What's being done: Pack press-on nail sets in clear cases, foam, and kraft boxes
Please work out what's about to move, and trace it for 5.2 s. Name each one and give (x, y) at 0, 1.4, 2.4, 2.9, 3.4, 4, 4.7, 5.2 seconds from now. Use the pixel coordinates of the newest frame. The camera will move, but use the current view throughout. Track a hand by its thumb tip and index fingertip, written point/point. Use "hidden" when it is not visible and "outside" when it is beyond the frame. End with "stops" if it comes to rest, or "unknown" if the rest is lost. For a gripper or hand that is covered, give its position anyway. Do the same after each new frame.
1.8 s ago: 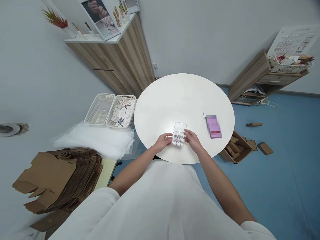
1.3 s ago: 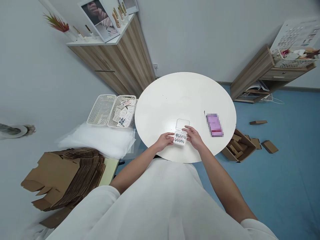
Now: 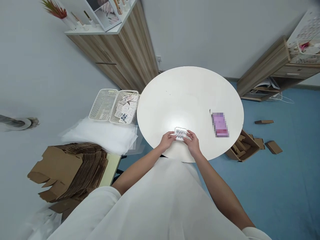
clear plastic case of press-on nails: (181, 134) (145, 113) stops
white foam wrapping sheet: hidden hidden hidden (105, 134) (105, 134) (100, 134) (121, 128) (167, 123)
left hand: (176, 136)/(175, 133) (144, 117)/(143, 114) (141, 128)/(136, 121) (122, 144)/(118, 138) (121, 148)/(114, 141) (118, 147)/(113, 140) (124, 135)/(122, 135) (164, 132)/(158, 122)
right hand: (184, 137)/(187, 130) (146, 118)/(150, 112) (146, 124)/(150, 117) (125, 139)/(126, 135) (125, 138)/(134, 129) (121, 133)/(125, 132) (143, 125)/(146, 123) (195, 144)/(199, 144)

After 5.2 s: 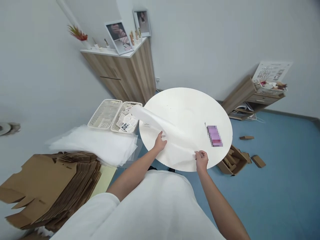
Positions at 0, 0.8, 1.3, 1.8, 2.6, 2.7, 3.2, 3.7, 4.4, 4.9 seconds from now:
clear plastic case of press-on nails: (147, 124) (147, 124) (147, 124) (147, 124) (149, 125) (149, 124) (168, 135) (180, 143) (178, 146) (178, 146)
white foam wrapping sheet: (169, 133) (179, 132) (179, 131) (179, 131) (179, 131) (179, 131) (179, 131) (179, 131) (179, 131) (179, 138)
left hand: (166, 141)/(161, 132) (165, 141)/(166, 132) (171, 151)/(174, 143) (172, 154)/(174, 145) (146, 129)/(143, 123) (146, 129)/(144, 124) (160, 140)/(162, 133) (175, 150)/(177, 143) (169, 159)/(171, 150) (164, 152)/(165, 154)
right hand: (197, 152)/(199, 153) (183, 158)/(184, 149) (187, 150)/(188, 143) (188, 151)/(187, 144) (152, 130)/(154, 124) (150, 129)/(152, 124) (170, 140)/(170, 135) (185, 150)/(183, 145) (184, 157)/(182, 158) (184, 163)/(184, 161)

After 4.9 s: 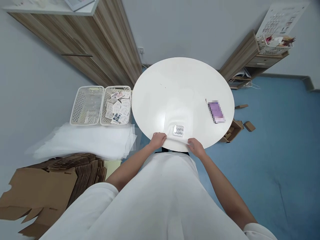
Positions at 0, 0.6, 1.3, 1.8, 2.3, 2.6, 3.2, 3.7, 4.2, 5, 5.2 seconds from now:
white foam wrapping sheet: (178, 120) (180, 119) (179, 120) (176, 122) (175, 123) (175, 123) (175, 124) (174, 122) (175, 122) (170, 121) (170, 121)
left hand: (166, 137)/(167, 139) (170, 132)/(173, 129) (176, 140)/(178, 132) (175, 139)/(176, 136) (168, 131)/(167, 129) (163, 131)/(164, 126) (172, 141)/(174, 133) (165, 127)/(165, 126) (172, 135)/(174, 128) (174, 141)/(177, 130) (173, 142)/(176, 132)
right hand: (187, 145)/(187, 142) (190, 133)/(189, 128) (181, 139)/(180, 134) (181, 139)/(179, 137) (182, 129)/(180, 129) (186, 127)/(186, 123) (178, 141)/(178, 136) (181, 125)/(181, 124) (187, 132)/(193, 127) (176, 126)/(176, 125) (177, 128)/(177, 125)

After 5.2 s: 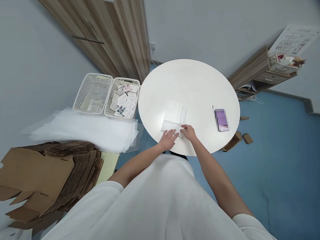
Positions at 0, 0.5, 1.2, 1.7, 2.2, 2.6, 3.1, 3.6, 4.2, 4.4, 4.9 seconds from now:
white foam wrapping sheet: (174, 122) (169, 126) (173, 125) (174, 126) (174, 130) (174, 125) (175, 125) (175, 124) (152, 110) (149, 106) (148, 105)
left hand: (175, 144)/(179, 134) (164, 134)/(156, 128) (174, 144)/(176, 141) (171, 138)/(175, 131) (171, 141)/(173, 133) (171, 129)/(168, 124) (171, 127)/(167, 126) (171, 131)/(169, 124) (150, 119)/(148, 112) (147, 116)/(145, 108) (148, 119)/(143, 111)
right hand: (181, 130)/(181, 127) (174, 138)/(175, 131) (175, 134)/(175, 133) (174, 144)/(174, 131) (177, 140)/(175, 136) (177, 131)/(177, 133) (179, 130)/(181, 131) (180, 132)/(180, 126) (156, 116)/(157, 112) (152, 112)/(154, 108) (155, 116)/(158, 111)

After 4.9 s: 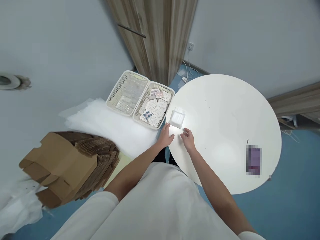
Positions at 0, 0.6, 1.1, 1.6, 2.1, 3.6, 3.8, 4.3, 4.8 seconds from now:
brown kraft folding box: (59, 165) (59, 165) (59, 165) (59, 166) (46, 171) (212, 151) (213, 150) (213, 148) (210, 148)
left hand: (173, 135)/(170, 125) (136, 166)/(135, 158) (86, 185)/(80, 180) (82, 188)/(78, 181) (71, 193)/(71, 184) (188, 151)/(190, 148) (191, 152)/(189, 144) (195, 163)/(201, 158) (196, 162)/(206, 144)
right hand: (182, 134)/(184, 129) (152, 154)/(151, 148) (95, 159)/(92, 150) (85, 154)/(86, 149) (56, 172)/(65, 162) (230, 172)/(225, 170) (226, 171)/(225, 164) (228, 147)/(228, 142) (223, 150)/(220, 143)

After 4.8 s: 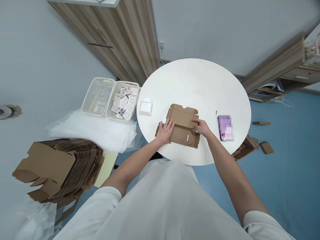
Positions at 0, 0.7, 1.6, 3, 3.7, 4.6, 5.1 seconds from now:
brown kraft folding box: (181, 127) (180, 126) (177, 127) (179, 128) (179, 130) (188, 122) (186, 119)
left hand: (171, 142)/(175, 123) (171, 144)/(168, 123) (165, 135)/(163, 133) (168, 143)/(165, 126) (170, 147)/(167, 132) (173, 133)/(174, 126) (145, 116)/(140, 109)
right hand: (194, 126)/(192, 120) (184, 145)/(185, 127) unknown

